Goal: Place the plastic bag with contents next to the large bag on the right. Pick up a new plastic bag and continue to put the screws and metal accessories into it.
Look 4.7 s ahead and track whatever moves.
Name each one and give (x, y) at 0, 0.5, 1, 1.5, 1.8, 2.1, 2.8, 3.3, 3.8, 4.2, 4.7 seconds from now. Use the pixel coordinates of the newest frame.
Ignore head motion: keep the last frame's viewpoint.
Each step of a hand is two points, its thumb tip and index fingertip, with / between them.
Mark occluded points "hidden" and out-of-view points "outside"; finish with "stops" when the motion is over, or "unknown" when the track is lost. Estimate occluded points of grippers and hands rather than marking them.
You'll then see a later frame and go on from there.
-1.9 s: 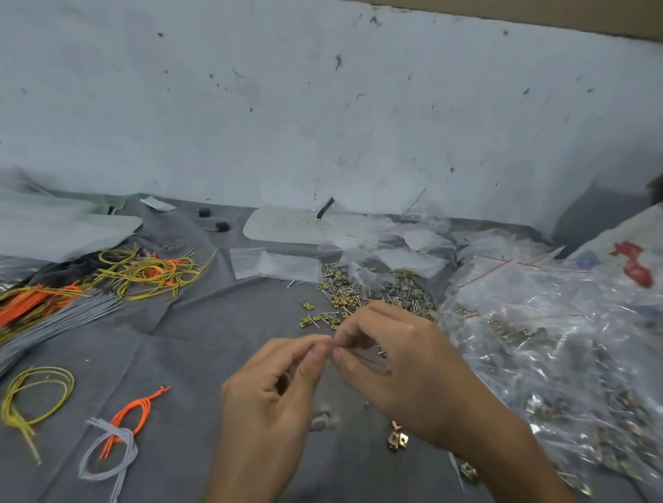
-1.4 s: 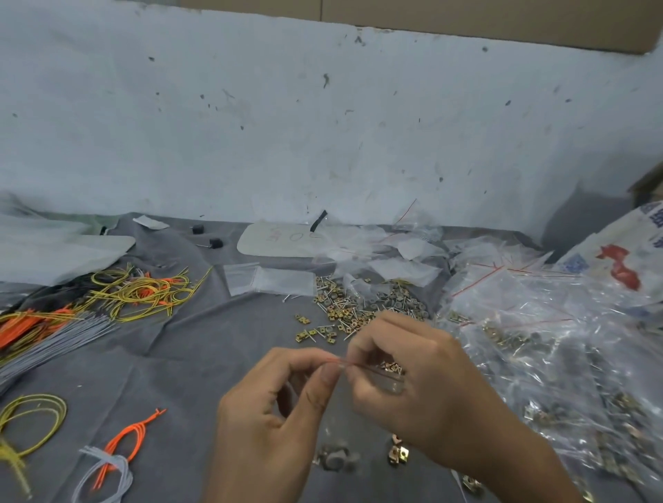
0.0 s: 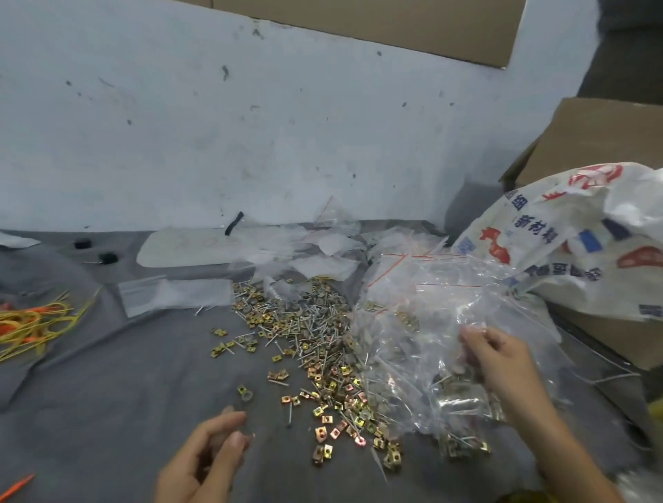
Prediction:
small clear zip bag: (194, 294) (194, 294) (194, 294) hidden hidden hidden (208, 438) (232, 455) (211, 462) (198, 443) (193, 452)
clear zip bag with red seal: hidden hidden hidden hidden hidden hidden (166, 425) (177, 421) (118, 405) (107, 411) (107, 411)
small clear zip bag: (141, 296) (141, 296) (141, 296) hidden hidden hidden (78, 394) stops
left hand: (241, 438)/(254, 430) (211, 455)/(214, 449) unknown
right hand: (464, 328)/(459, 346) (427, 358)/(446, 353) unknown

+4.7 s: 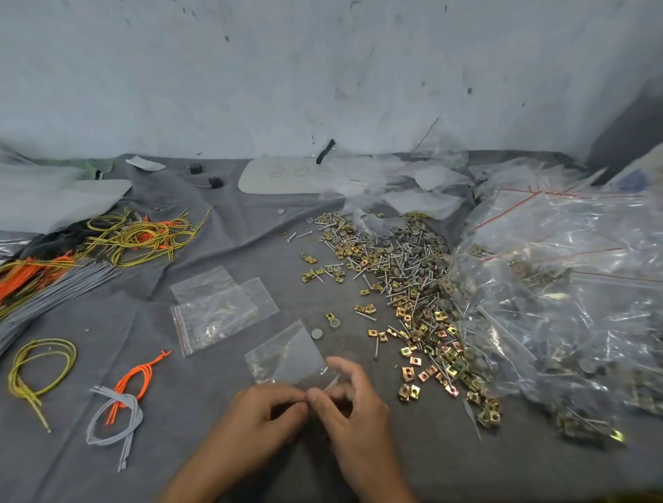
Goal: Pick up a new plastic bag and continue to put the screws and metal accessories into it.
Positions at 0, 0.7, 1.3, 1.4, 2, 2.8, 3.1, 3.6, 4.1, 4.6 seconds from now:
small clear zip bag: (290, 363) (295, 362) (284, 361) (286, 359) (288, 334) (305, 288) (304, 292) (302, 292) stops
left hand: (309, 404)/(317, 403) (301, 403)/(310, 397) (313, 394)/(314, 404) (303, 384)/(303, 393) (285, 335)/(301, 314) (301, 311)/(308, 297) (304, 310)/(309, 298) (302, 310)/(307, 298) stops
right hand: (308, 394)/(323, 360) (307, 402)/(324, 354) (314, 398)/(326, 360) (316, 403)/(327, 364) (311, 372)/(294, 349) (423, 381)/(427, 356) (431, 397)/(448, 367) (399, 385)/(404, 368) (395, 369)/(398, 364) (407, 324)/(402, 326)

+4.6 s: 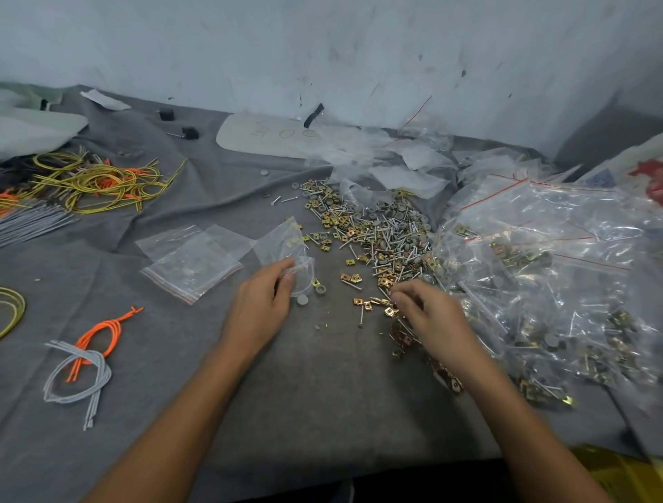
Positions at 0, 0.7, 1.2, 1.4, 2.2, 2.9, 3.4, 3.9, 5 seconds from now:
small clear zip bag: (285, 255) (283, 253) (277, 239) (276, 240) (291, 235) (283, 242) stops
left hand: (288, 274)/(292, 259) (286, 276)/(289, 258) (281, 265)/(284, 243) (276, 266)/(282, 245) (292, 266)/(292, 250) (289, 265)/(289, 248) (288, 264)/(291, 250) stops
right hand: (395, 294)/(390, 296) (408, 307)/(399, 295) (348, 271)/(339, 273) (356, 280)/(343, 273) (311, 260)/(307, 251) (351, 256)/(342, 252) (346, 272)/(337, 266) (319, 264)/(319, 265) (349, 261)/(347, 260)

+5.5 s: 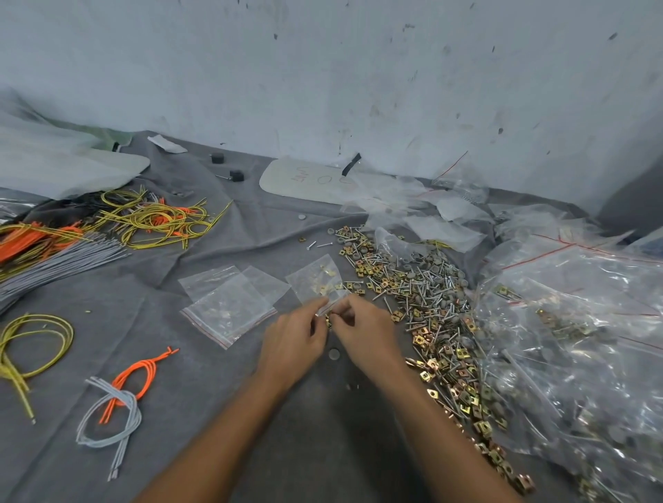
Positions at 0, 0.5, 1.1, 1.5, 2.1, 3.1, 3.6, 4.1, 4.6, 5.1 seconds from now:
small clear zip bag: (319, 287) (316, 289) (313, 290) (315, 290) (312, 303) (304, 321) stops
left hand: (322, 316)/(328, 293) (322, 310)/(324, 290) (312, 305)/(318, 290) (321, 308)/(323, 292) (305, 294)/(311, 283) (335, 331)/(342, 310) (331, 328)/(338, 307) (329, 339)/(338, 316) (324, 337)/(338, 321) (322, 338)/(337, 320)
right hand: (333, 317)/(334, 317) (358, 318)/(353, 314) (363, 300)/(361, 290) (351, 313)/(352, 310) (337, 357)/(336, 354) (370, 337)/(364, 326) (364, 346)/(366, 332) (346, 352)/(343, 346) (340, 365)/(330, 341) (369, 261)/(362, 263)

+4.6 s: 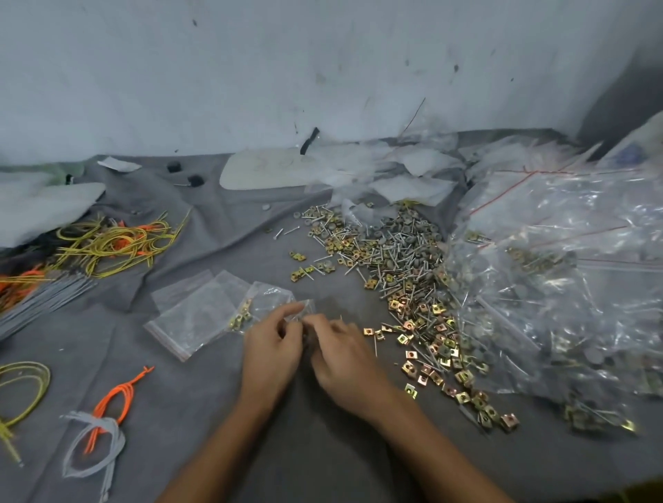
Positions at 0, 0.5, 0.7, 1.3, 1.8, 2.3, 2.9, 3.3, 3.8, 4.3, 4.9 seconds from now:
left hand: (294, 323)/(307, 303) (292, 323)/(306, 302) (292, 324)/(306, 302) (291, 321)/(303, 295) (292, 323)/(299, 294) (288, 322)/(298, 293) (290, 323)/(298, 294) (288, 319)/(300, 292) (291, 322)/(301, 295) (290, 321)/(298, 297) (288, 317)/(296, 292)
right hand: (314, 346)/(299, 325) (334, 236)/(328, 239) (333, 224)/(328, 224) (339, 215)/(336, 215) (299, 325)/(302, 318) (338, 220)/(335, 225) (327, 221)/(324, 227) (324, 232)/(329, 231) (303, 314)/(308, 315) (304, 315)/(295, 303) (328, 252)/(334, 253)

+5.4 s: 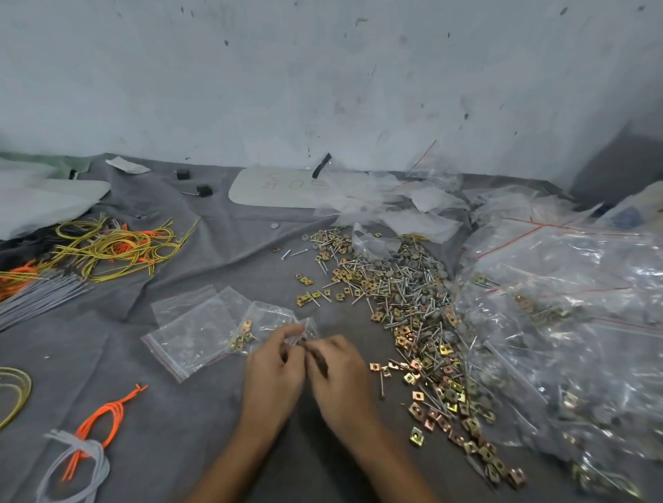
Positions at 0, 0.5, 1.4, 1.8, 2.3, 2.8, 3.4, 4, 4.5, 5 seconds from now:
right hand: (307, 353)/(302, 344) (349, 316)/(344, 313) (317, 295)/(322, 295) (325, 320)/(331, 327) (330, 327)/(326, 324) (342, 348)/(347, 352) (360, 304)/(356, 308) (375, 299)/(370, 298) (372, 305)/(370, 309) (313, 320)/(313, 323)

